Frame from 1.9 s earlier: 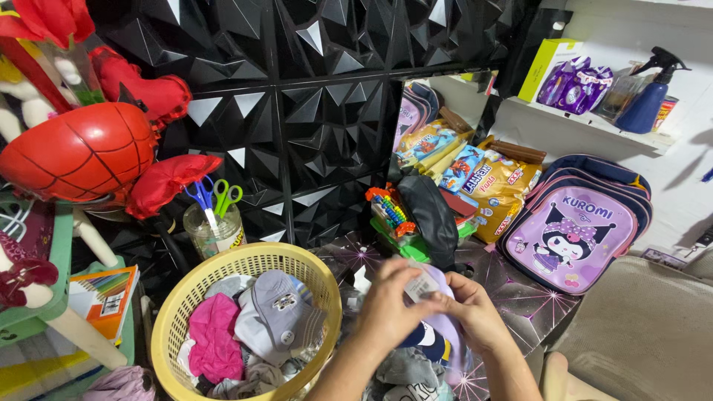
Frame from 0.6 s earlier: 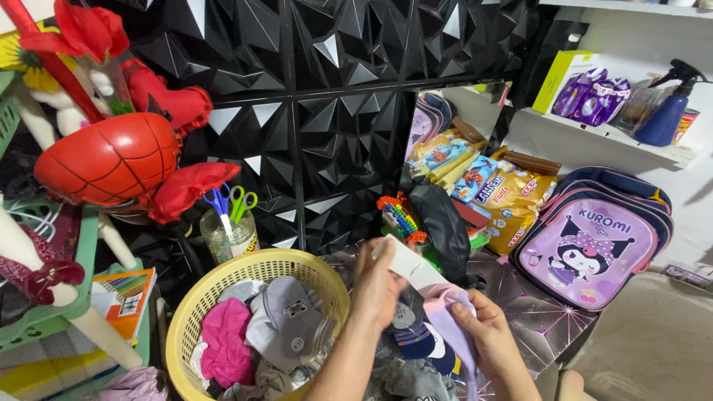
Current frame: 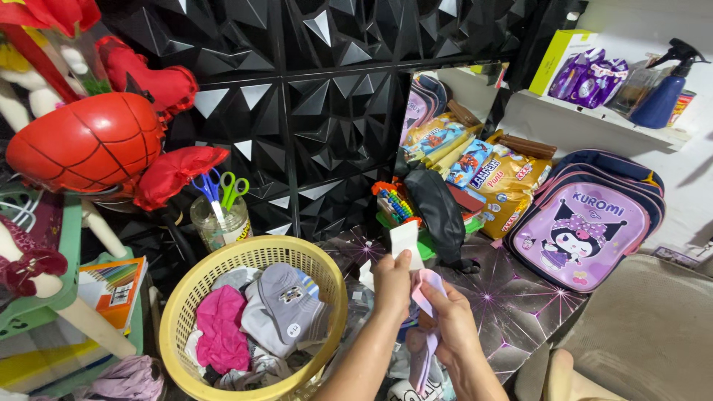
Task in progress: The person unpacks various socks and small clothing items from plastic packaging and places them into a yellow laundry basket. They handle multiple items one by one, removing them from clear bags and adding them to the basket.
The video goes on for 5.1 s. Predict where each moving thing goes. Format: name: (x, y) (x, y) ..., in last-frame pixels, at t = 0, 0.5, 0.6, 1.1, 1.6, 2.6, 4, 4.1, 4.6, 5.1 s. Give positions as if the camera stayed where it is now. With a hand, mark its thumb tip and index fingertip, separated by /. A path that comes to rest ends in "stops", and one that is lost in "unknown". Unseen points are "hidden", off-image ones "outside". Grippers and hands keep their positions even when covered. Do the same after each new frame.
lavender socks with pink toe: (426, 323) (363, 305) (340, 290) (296, 300) stops
white folded cardboard insert: (405, 243) (405, 266) (396, 273) (368, 296) stops
navy striped socks: (416, 312) (416, 312) (416, 312) (416, 312) (418, 271) (472, 256) (536, 260) (505, 263) (536, 226) (513, 232)
long rounded cardboard insert: hidden hidden hidden hidden hidden hidden (464, 280) (461, 282) (449, 266) (375, 269)
left hand: (407, 252)/(412, 260) (412, 301)/(404, 289) (398, 295)/(385, 283) (391, 307)/(372, 293) (394, 313)/(386, 307) (388, 280)/(378, 259) (393, 266)/(406, 263) (395, 265)/(398, 266) (408, 276)/(415, 271) (427, 274)/(422, 271)
right hand: (427, 286)/(420, 286) (356, 274)/(349, 265) (330, 251)/(324, 248) (408, 258)/(407, 255) (422, 313)/(420, 308) (479, 299)/(481, 288) (484, 279)/(468, 283) (485, 275)/(472, 282) (488, 275)/(475, 279) (439, 273)/(446, 271)

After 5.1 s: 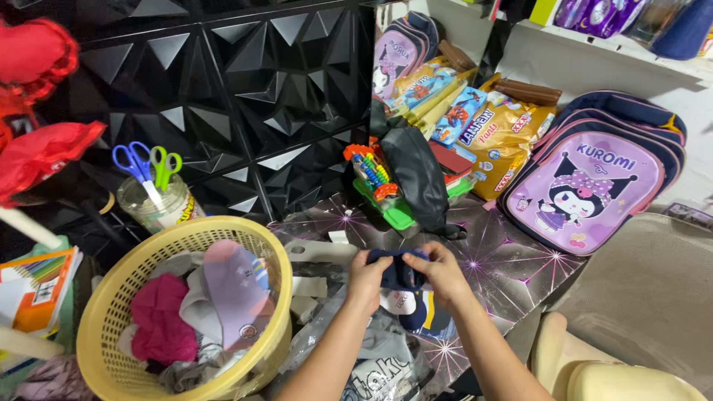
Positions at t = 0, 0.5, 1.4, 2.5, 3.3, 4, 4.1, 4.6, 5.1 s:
navy striped socks: (399, 268) (439, 302) (426, 312) (427, 327) (422, 338) (477, 317) (477, 317) (389, 340) (161, 186)
frosted zip bag of socks: (379, 359) (375, 375) (376, 360) (363, 339) (364, 380) (386, 366) (408, 364) (386, 365) (192, 259)
left hand: (391, 256)/(386, 253) (385, 351)/(381, 323) (330, 332)/(325, 329) (332, 247)/(322, 229) (377, 330)/(379, 333) (359, 327)/(357, 324) (369, 342)/(367, 339) (345, 288)/(349, 300) outside
right hand: (403, 255)/(413, 251) (425, 306)/(424, 295) (409, 311)/(410, 302) (408, 331)/(414, 317) (406, 351)/(407, 333) (442, 343)/(446, 311) (434, 341)/(443, 316) (376, 362)/(381, 335) (143, 254)/(93, 137)

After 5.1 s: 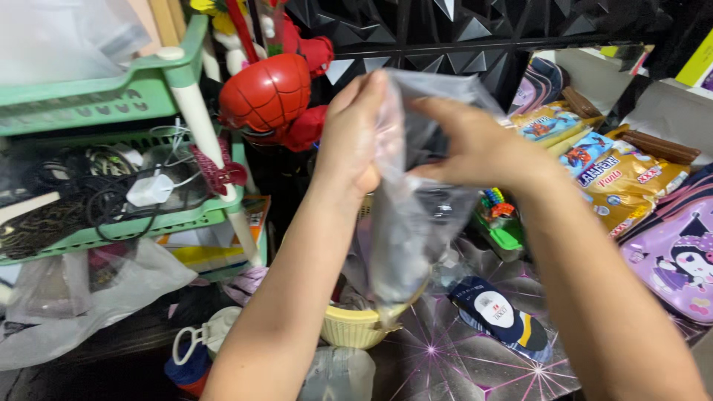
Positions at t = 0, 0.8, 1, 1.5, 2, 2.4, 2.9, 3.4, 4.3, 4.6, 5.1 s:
navy striped socks: (429, 145) (427, 206) (427, 219) (426, 247) stops
frosted zip bag of socks: (418, 200) (384, 240) (395, 240) (380, 250) stops
light blue striped socks: hidden hidden hidden hidden (481, 261) (481, 261) (481, 261) (481, 261) (510, 265) (525, 269) (545, 289)
clear plastic sock wrapper: hidden hidden hidden hidden (443, 273) (461, 265) (463, 263) (466, 280) (502, 273) (518, 279) (534, 295)
navy socks with white oval label: (488, 306) (488, 306) (488, 306) (488, 306) (500, 299) (492, 313) (493, 311) (481, 318) (474, 298) stops
left hand: (377, 81)/(384, 92) (358, 199)/(356, 198) (381, 190)/(366, 186) (503, 279)/(498, 270) (484, 302)/(477, 293) (482, 306)/(474, 298) (481, 317)/(472, 310) (469, 334)/(468, 325) (485, 284)/(494, 272) (498, 297)/(519, 275) (516, 327)/(532, 310)
right hand: (418, 182)/(413, 106) (401, 238)/(394, 214) (453, 228)/(449, 221) (469, 270)/(466, 265) (464, 278)/(465, 267) (492, 261)/(478, 258) (480, 268)/(477, 259) (500, 305)/(508, 289) (524, 335)/(544, 313) (543, 342)/(558, 327) (589, 311)/(616, 293)

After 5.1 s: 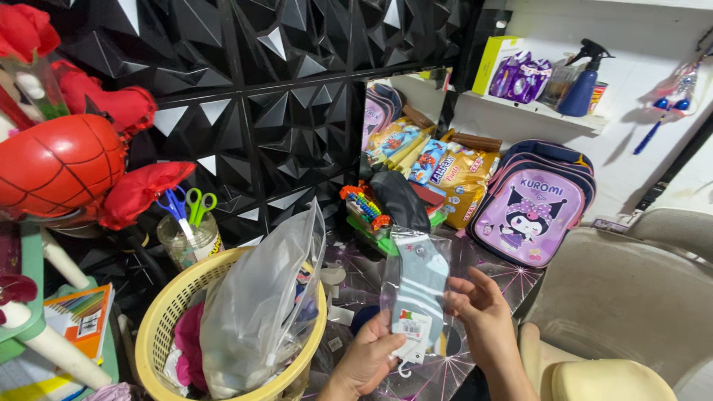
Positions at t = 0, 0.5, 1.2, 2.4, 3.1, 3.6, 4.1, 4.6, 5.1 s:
light blue striped socks: (420, 287) (412, 274) (393, 278) (416, 289) (467, 296) (457, 295) (452, 294) (455, 295) (432, 298)
clear plastic sock wrapper: (417, 293) (410, 278) (389, 274) (416, 289) (478, 300) (468, 297) (460, 295) (462, 294) (437, 296)
left hand: (405, 336)/(413, 313) (395, 309)/(405, 296) (406, 312)/(408, 297) (415, 291)/(410, 278) (382, 269)/(380, 274) (433, 317)/(423, 316) (396, 280)/(394, 281) (408, 309)/(401, 308) (393, 300)/(389, 300)
right hand: (454, 295)/(468, 271) (440, 330)/(433, 320) (413, 337)/(423, 311) (433, 308)/(427, 290) (473, 309)/(463, 298) (450, 315)/(442, 300) (455, 312)/(451, 304) (443, 324)/(437, 310) (444, 332)/(433, 316)

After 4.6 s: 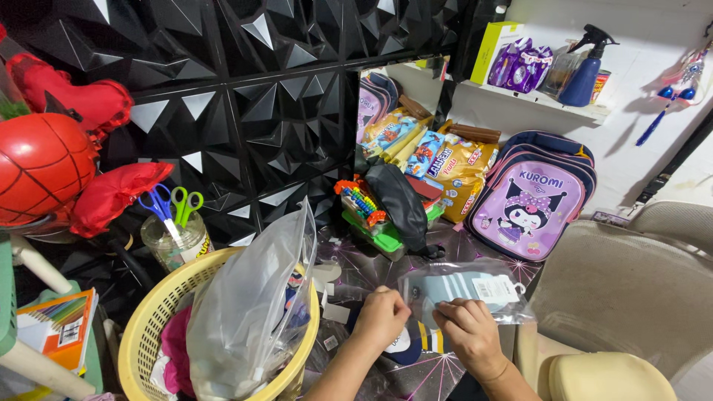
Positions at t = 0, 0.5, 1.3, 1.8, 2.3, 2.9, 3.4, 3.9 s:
light blue striped socks: (455, 294) (431, 297) (441, 300) (484, 273) (427, 275) (412, 268) (399, 252) (417, 254)
clear plastic sock wrapper: (462, 294) (436, 296) (390, 304) (352, 350) (335, 355) stops
small white cardboard insert: hidden hidden hidden hidden hidden hidden (393, 244) (383, 233)
left hand: (406, 309)/(399, 308) (391, 299)/(387, 299) (355, 297)/(356, 295) (324, 302)/(329, 308) (414, 292)/(377, 268) (389, 264)/(384, 255) (388, 244)/(384, 245) (357, 233)/(353, 228)
right hand: (443, 326)/(437, 312) (444, 333)/(432, 316) (477, 286)/(472, 287) (529, 247)/(521, 244) (451, 253)/(439, 250) (422, 251)/(420, 249) (410, 262)/(409, 259) (429, 250)/(424, 251)

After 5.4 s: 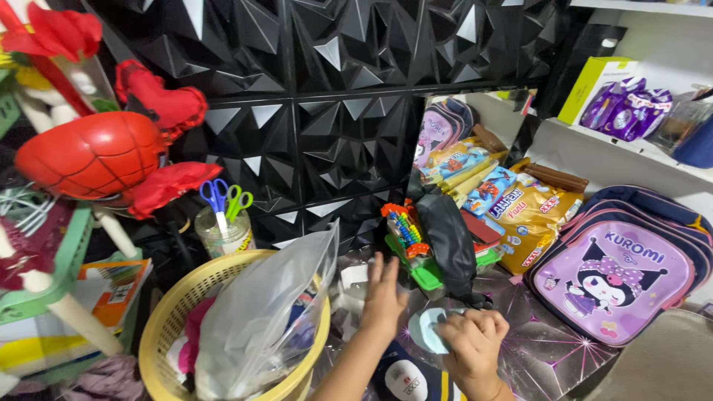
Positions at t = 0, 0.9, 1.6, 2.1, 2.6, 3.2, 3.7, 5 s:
frosted zip bag of socks: (265, 321) (149, 304) stops
light blue striped socks: (432, 330) (306, 291) (274, 326) stops
navy socks with white oval label: (404, 376) (404, 376) (404, 376) (410, 360) (403, 302) (400, 305) (410, 290) (414, 297)
left hand: (404, 294)/(394, 256) (221, 296)/(229, 280) (340, 320)/(340, 292) (390, 362)/(385, 351) (399, 316)/(397, 316) (396, 311)/(393, 311) (403, 296)/(397, 289) (411, 329)/(408, 307)
right hand: (439, 342)/(441, 324) (309, 272)/(314, 270) (413, 361)/(418, 348) (417, 365)/(416, 359) (433, 338)/(431, 323) (432, 337)/(424, 319) (434, 327)/(430, 311) (434, 329)/(435, 302)

